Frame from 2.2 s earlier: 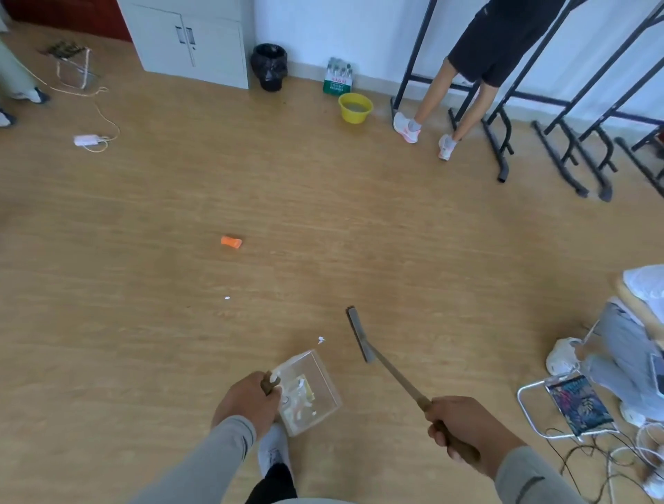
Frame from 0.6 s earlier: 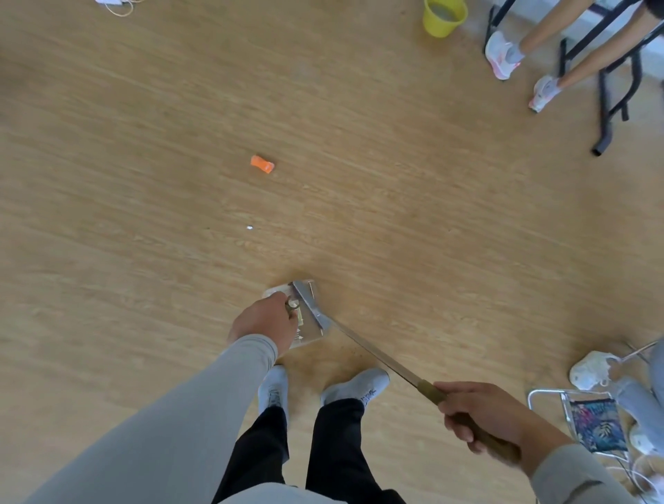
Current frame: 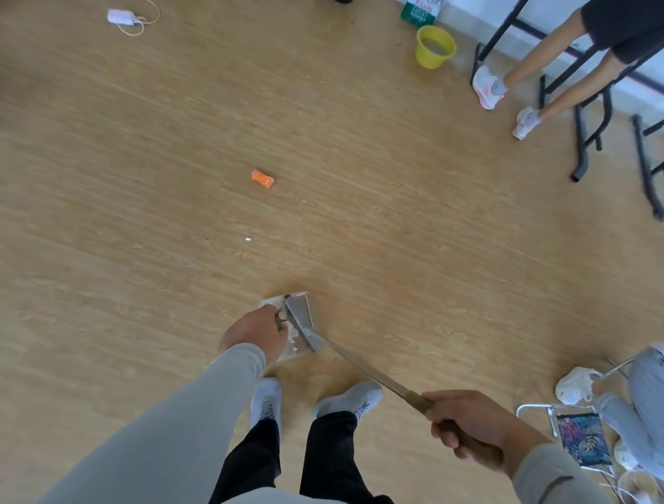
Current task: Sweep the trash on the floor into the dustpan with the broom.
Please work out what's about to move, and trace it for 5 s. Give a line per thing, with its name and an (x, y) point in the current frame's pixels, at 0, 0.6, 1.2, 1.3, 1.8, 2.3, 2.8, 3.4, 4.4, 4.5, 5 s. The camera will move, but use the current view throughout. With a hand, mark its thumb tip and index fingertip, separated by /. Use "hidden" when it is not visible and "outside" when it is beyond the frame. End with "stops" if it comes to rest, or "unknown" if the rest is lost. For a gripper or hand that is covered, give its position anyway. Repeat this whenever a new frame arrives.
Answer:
clear long-handled dustpan: (296, 330) (252, 310) (267, 259) (260, 249) (190, 201) (168, 195) (163, 192) (159, 193) (232, 137) (242, 128) (254, 97)
broom with grey head and brown grip: (360, 364) (351, 286) (366, 226) (361, 217) (296, 174) (259, 152) (232, 192) (235, 193) (303, 101) (308, 93) (327, 65)
left hand: (282, 319)/(276, 318) (205, 302)/(202, 313) (190, 247)/(181, 252) (183, 236)/(173, 241) (124, 187)/(123, 194) (133, 191)/(130, 198) (132, 190)/(130, 198) (130, 190)/(129, 196) (178, 121)/(170, 122) (184, 109)/(175, 111) (192, 69)/(180, 75)
right hand: (432, 425)/(422, 408) (390, 336)/(386, 344) (398, 260)/(392, 269) (394, 253)/(389, 262) (333, 200)/(332, 208) (296, 176)/(294, 172) (268, 205)/(267, 204) (273, 202)/(272, 202) (346, 130)/(334, 143) (348, 123)/(337, 135) (362, 92)/(355, 102)

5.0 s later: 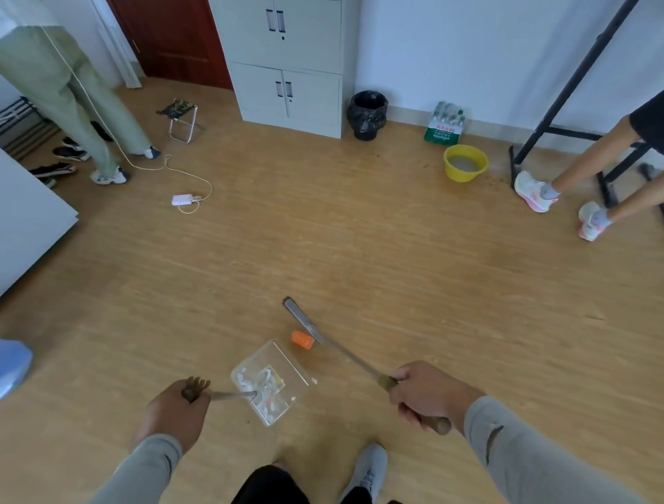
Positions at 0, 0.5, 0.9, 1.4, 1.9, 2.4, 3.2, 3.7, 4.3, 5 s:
clear long-handled dustpan: (273, 382) (243, 350) (230, 338) (230, 336) (237, 350) (258, 356) (320, 302) (327, 312) (322, 309) (323, 323)
broom with grey head and brown grip: (351, 355) (324, 323) (286, 344) (290, 331) (303, 362) (309, 372) (398, 351) (384, 359) (366, 344) (408, 379)
small orange wrapper: (302, 339) (302, 339) (247, 322) (229, 349) (238, 364) (261, 372) (322, 317) (329, 325) (327, 323) (316, 335)
left hand: (204, 387)/(194, 384) (207, 348)/(204, 355) (200, 338)/(199, 344) (203, 339)/(203, 341) (200, 349)/(196, 353) (212, 357)/(202, 365) (245, 323)/(238, 330) (213, 380)/(194, 402) (243, 355)/(235, 364) (284, 323)/(281, 325)
right hand: (396, 401)/(390, 400) (351, 361)/(350, 350) (316, 376)/(317, 370) (309, 375)/(305, 378) (344, 416)/(337, 406) (329, 421)/(323, 427) (409, 423)/(407, 410) (399, 419)/(402, 407) (395, 406)/(388, 388) (431, 455)/(437, 434)

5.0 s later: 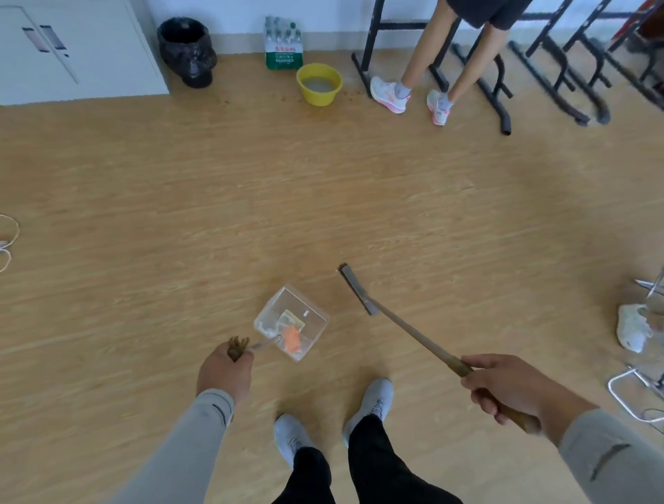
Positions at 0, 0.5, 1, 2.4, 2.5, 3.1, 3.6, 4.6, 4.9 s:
clear long-handled dustpan: (292, 322) (357, 317) (381, 317) (398, 299) (410, 299) (523, 270) (526, 250) (514, 250) (512, 251)
broom with grey head and brown grip: (410, 328) (481, 365) (492, 354) (483, 352) (508, 358) (639, 365) (618, 344) (591, 316) (554, 301)
small orange wrapper: (292, 339) (356, 333) (376, 330) (400, 314) (410, 314) (511, 277) (514, 254) (504, 253) (502, 253)
left hand: (247, 349)/(244, 352) (297, 335)/(285, 338) (347, 304)/(342, 309) (358, 287)/(346, 293) (365, 288)/(354, 297) (482, 241)/(471, 237) (503, 223)/(497, 222) (507, 225)/(493, 221) (508, 226)/(494, 220)
right hand: (471, 387)/(460, 363) (534, 433)/(519, 407) (553, 420)/(535, 394) (561, 408)/(538, 392) (590, 423)/(567, 404) (642, 413)/(630, 413) (629, 381)/(619, 387) (612, 364)/(595, 356) (592, 356)/(572, 340)

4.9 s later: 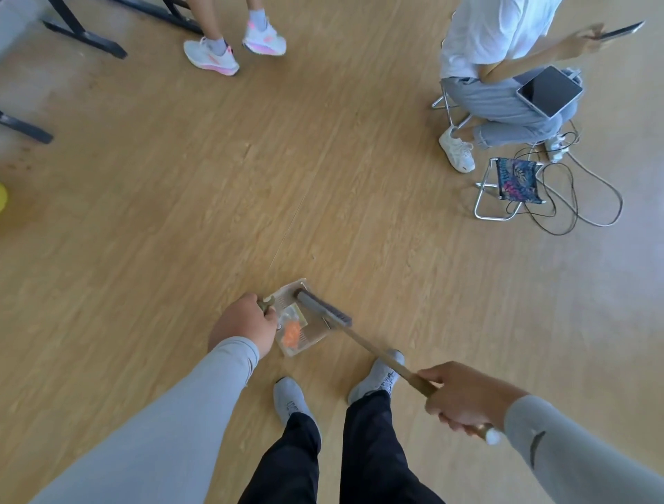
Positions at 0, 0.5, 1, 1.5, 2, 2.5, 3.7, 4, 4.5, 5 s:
clear long-handled dustpan: (298, 318) (287, 323) (276, 291) (268, 282) (272, 290) (301, 330) (378, 399) (377, 401) (356, 407) (258, 379)
broom with grey head and brown grip: (373, 349) (419, 315) (358, 262) (369, 259) (354, 308) (474, 348) (518, 387) (482, 434) (472, 383) (348, 393)
small orange wrapper: (292, 334) (281, 341) (274, 308) (265, 297) (270, 308) (294, 350) (376, 419) (375, 422) (353, 428) (255, 400)
left hand: (268, 303)/(253, 296) (254, 319)/(240, 310) (236, 283)/(227, 288) (234, 280)/(231, 283) (231, 282)/(222, 289) (260, 326)/(249, 330) (344, 387)/(319, 372) (344, 390)/(323, 378) (330, 405)/(314, 400) (231, 388)/(223, 385)
right hand: (441, 409)/(417, 389) (474, 379)/(460, 348) (399, 309)/(392, 312) (447, 300)/(424, 278) (431, 336)/(412, 317) (530, 411)/(523, 404) (577, 454)/(557, 442) (550, 500)/(525, 486) (546, 468)/(519, 421) (413, 464)/(401, 456)

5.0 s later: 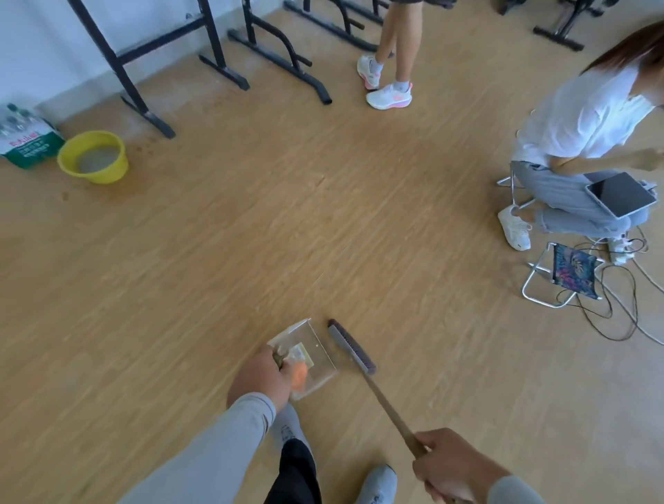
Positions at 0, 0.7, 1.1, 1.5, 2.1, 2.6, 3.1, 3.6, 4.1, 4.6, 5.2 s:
clear long-handled dustpan: (306, 357) (228, 297) (241, 263) (230, 260) (218, 232) (214, 226) (220, 219) (210, 227) (210, 229) (218, 229) (212, 238)
broom with grey head and brown grip: (381, 398) (343, 252) (318, 239) (301, 224) (314, 168) (279, 201) (331, 152) (298, 200) (322, 153) (324, 195) (290, 206)
small orange wrapper: (299, 375) (226, 314) (241, 275) (231, 271) (221, 239) (224, 232) (229, 226) (219, 234) (219, 236) (228, 235) (219, 248)
left hand: (284, 355)/(275, 353) (196, 307)/(190, 309) (205, 277)/(199, 280) (197, 278)/(191, 282) (183, 244)/(181, 249) (177, 235)/(174, 240) (178, 233)/(175, 237) (175, 234)/(173, 240) (177, 238)/(177, 243) (180, 237)/(177, 241) (180, 245)/(180, 251)
right hand: (433, 480)/(419, 474) (383, 284)/(378, 286) (354, 264)/(352, 274) (363, 215)/(350, 218) (340, 181)/(340, 187) (342, 191)/(326, 190) (355, 164)/(357, 170) (355, 199)/(342, 202) (360, 161)/(353, 159) (359, 205)/(356, 211) (357, 190)/(341, 195)

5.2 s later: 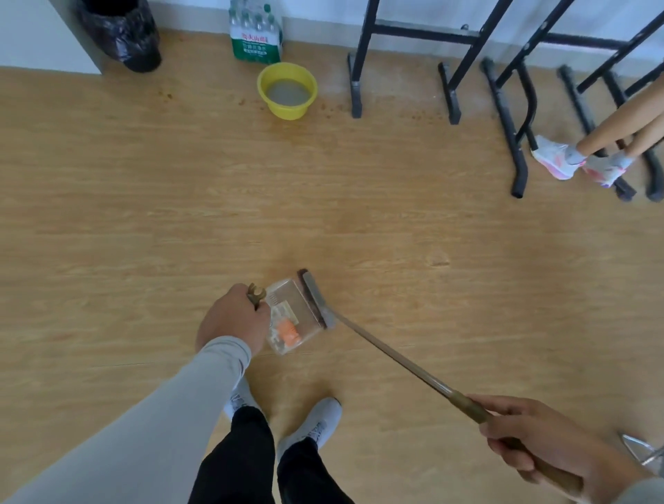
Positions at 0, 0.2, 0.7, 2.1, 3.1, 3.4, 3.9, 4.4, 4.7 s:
clear long-handled dustpan: (293, 315) (286, 312) (280, 314) (179, 249) (261, 166) (249, 164) (227, 168) (230, 176) (202, 175)
broom with grey head and brown grip: (394, 354) (405, 324) (346, 347) (303, 209) (356, 139) (327, 153) (309, 120) (302, 158) (300, 127)
small orange wrapper: (289, 333) (281, 332) (274, 331) (183, 268) (269, 176) (254, 175) (233, 182) (218, 185) (208, 187)
left hand: (260, 299)/(255, 303) (260, 300)/(256, 303) (257, 302)/(253, 302) (133, 244)/(131, 255) (227, 171)/(218, 179) (219, 163)/(212, 170) (212, 168)/(205, 176) (209, 166)/(206, 175) (164, 180)/(164, 187)
right hand: (488, 445)/(461, 411) (455, 400)/(438, 375) (395, 409)/(376, 385) (345, 243)/(346, 255) (380, 167)/(378, 174) (396, 153)/(378, 156) (345, 143)/(344, 149) (372, 133)/(355, 144) (356, 104)/(342, 114)

